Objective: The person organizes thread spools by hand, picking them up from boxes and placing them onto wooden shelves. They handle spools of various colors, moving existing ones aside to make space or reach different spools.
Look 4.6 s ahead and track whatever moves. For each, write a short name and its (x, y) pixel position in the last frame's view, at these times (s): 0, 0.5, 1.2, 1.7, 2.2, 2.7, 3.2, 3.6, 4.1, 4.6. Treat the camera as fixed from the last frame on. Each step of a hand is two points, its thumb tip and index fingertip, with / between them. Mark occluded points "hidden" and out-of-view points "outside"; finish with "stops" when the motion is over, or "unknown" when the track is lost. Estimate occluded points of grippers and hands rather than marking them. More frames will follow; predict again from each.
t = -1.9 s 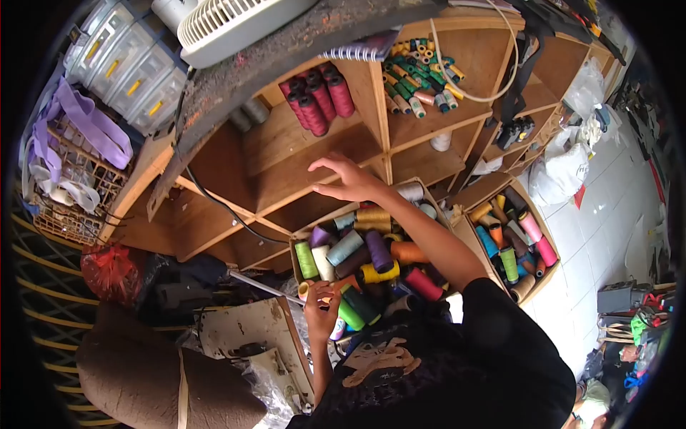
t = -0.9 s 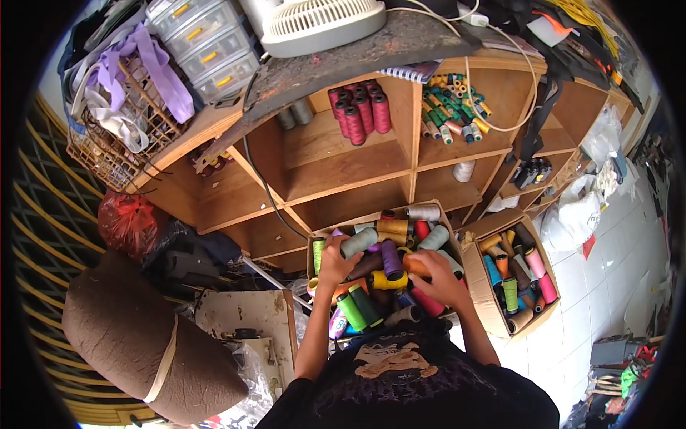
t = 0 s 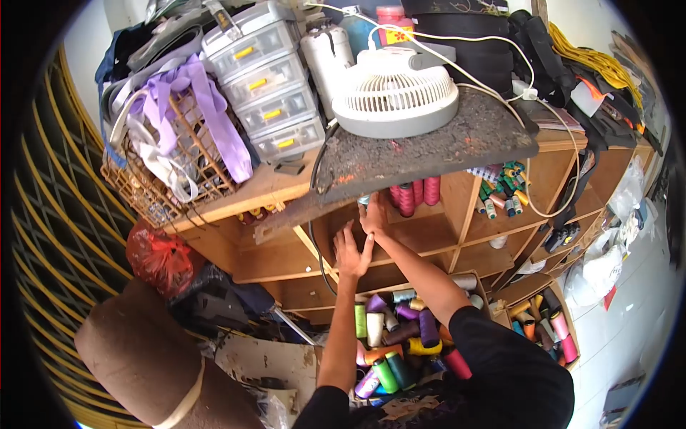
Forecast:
gray-blue thread spool: (364, 199) hidden hidden (372, 175) stops
gray-blue thread spool: (472, 304) (472, 304) (472, 304) (472, 304) (461, 314) (472, 301) (440, 297) (362, 214) hidden hidden
left hand: (370, 236)/(353, 221) (370, 234)/(359, 224) (377, 240)/(365, 229) (372, 248)/(369, 237) (372, 247)/(369, 237) (372, 247)/(369, 236) (441, 317)/(434, 285) (384, 223)/(357, 214) (352, 192)/(340, 185) (361, 201)/(346, 190)
right hand: (363, 208)/(372, 192) (360, 192)/(368, 175) (355, 204)/(360, 187) (451, 309)/(448, 296) (470, 324)/(459, 306) (477, 304)/(479, 289) (438, 306)/(443, 280) (401, 262)/(406, 235) (383, 276)/(384, 239) (382, 277)/(383, 238)

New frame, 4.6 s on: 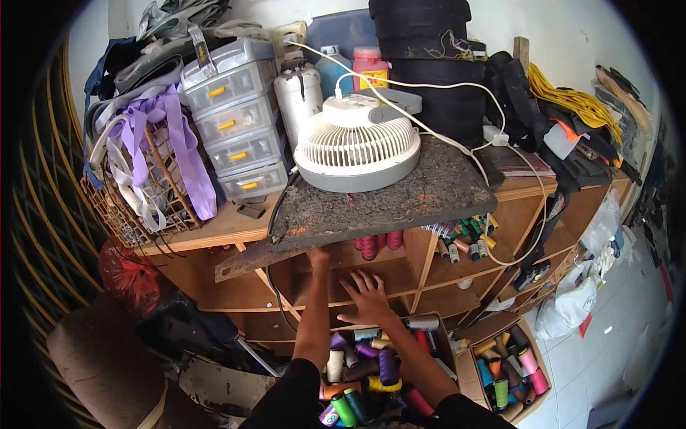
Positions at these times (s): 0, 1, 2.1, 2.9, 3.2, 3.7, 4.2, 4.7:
gray-blue thread spool: hidden hidden (449, 362) (374, 331) (360, 307) (336, 291) (325, 251) (324, 241)
left hand: (326, 240)/(312, 229) (345, 357)/(343, 349) (379, 375)/(371, 353) (371, 348)/(364, 323) (357, 328)/(347, 304) (334, 299)/(314, 284) (321, 254)/(307, 245) (319, 255)/(314, 244)
right hand: (341, 318)/(343, 280) (375, 302)/(370, 290) (443, 370)/(459, 357) (366, 346)/(370, 329) (351, 321)/(359, 301) (351, 301)/(355, 270) (323, 260)/(335, 244) (317, 242)/(322, 227)

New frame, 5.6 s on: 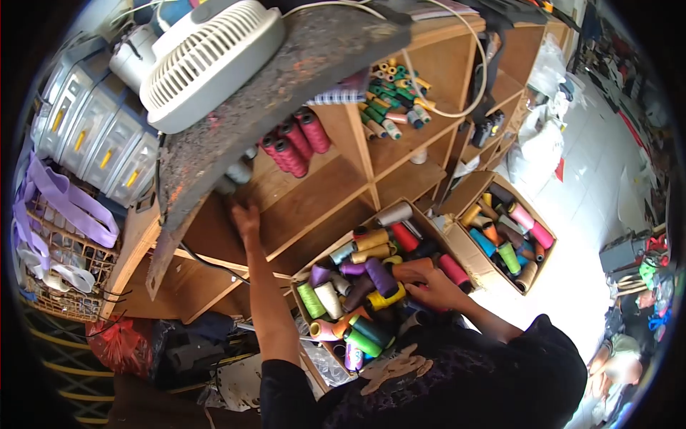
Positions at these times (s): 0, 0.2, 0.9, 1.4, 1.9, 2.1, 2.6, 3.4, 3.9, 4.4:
left hand: (248, 199)/(227, 191) (248, 200)/(228, 192) (312, 260)/(278, 240) (315, 258)/(273, 239) (314, 257)/(269, 239) (317, 259)/(272, 239) (317, 263)/(274, 240) (316, 261)/(274, 240) (319, 266)/(273, 240) (321, 265)/(275, 239)
right hand: (406, 288)/(401, 270) (432, 291)/(430, 274) (448, 299)/(448, 280) (459, 304)/(462, 284) (467, 311)/(469, 291) (466, 307)/(466, 288) (457, 308)/(455, 295) (434, 311)/(426, 302) (408, 321)/(397, 307) (376, 308)/(369, 299)

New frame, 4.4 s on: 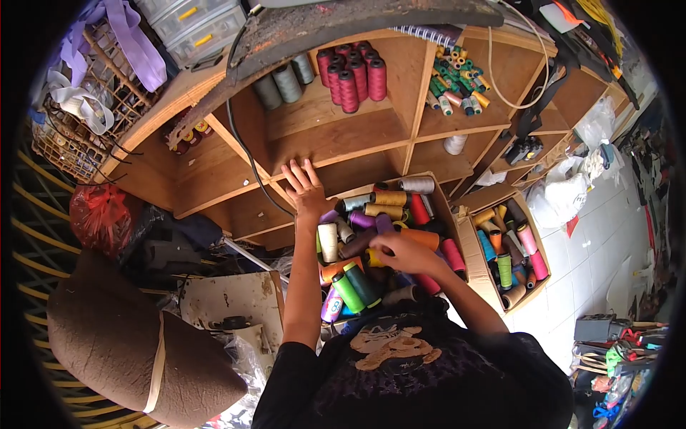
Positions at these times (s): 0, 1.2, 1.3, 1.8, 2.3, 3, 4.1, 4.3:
slim pale blue thread spool: (357, 201) (345, 207) (351, 201) (388, 223) (406, 239) (354, 160) hidden hidden
left hand: (336, 202)/(304, 159) (336, 206)/(302, 161) (337, 205)/(302, 160) (386, 232)/(386, 210) (413, 261)/(411, 242) (363, 179)/(352, 158) (312, 127)/(301, 130) (309, 127)/(303, 131)
right hand: (377, 257)/(373, 247) (350, 201)/(345, 195) (354, 199)/(351, 191) (418, 221)/(413, 204) (411, 235)/(409, 218) (353, 195)/(354, 173) (305, 106)/(312, 92) (306, 103)/(312, 94)

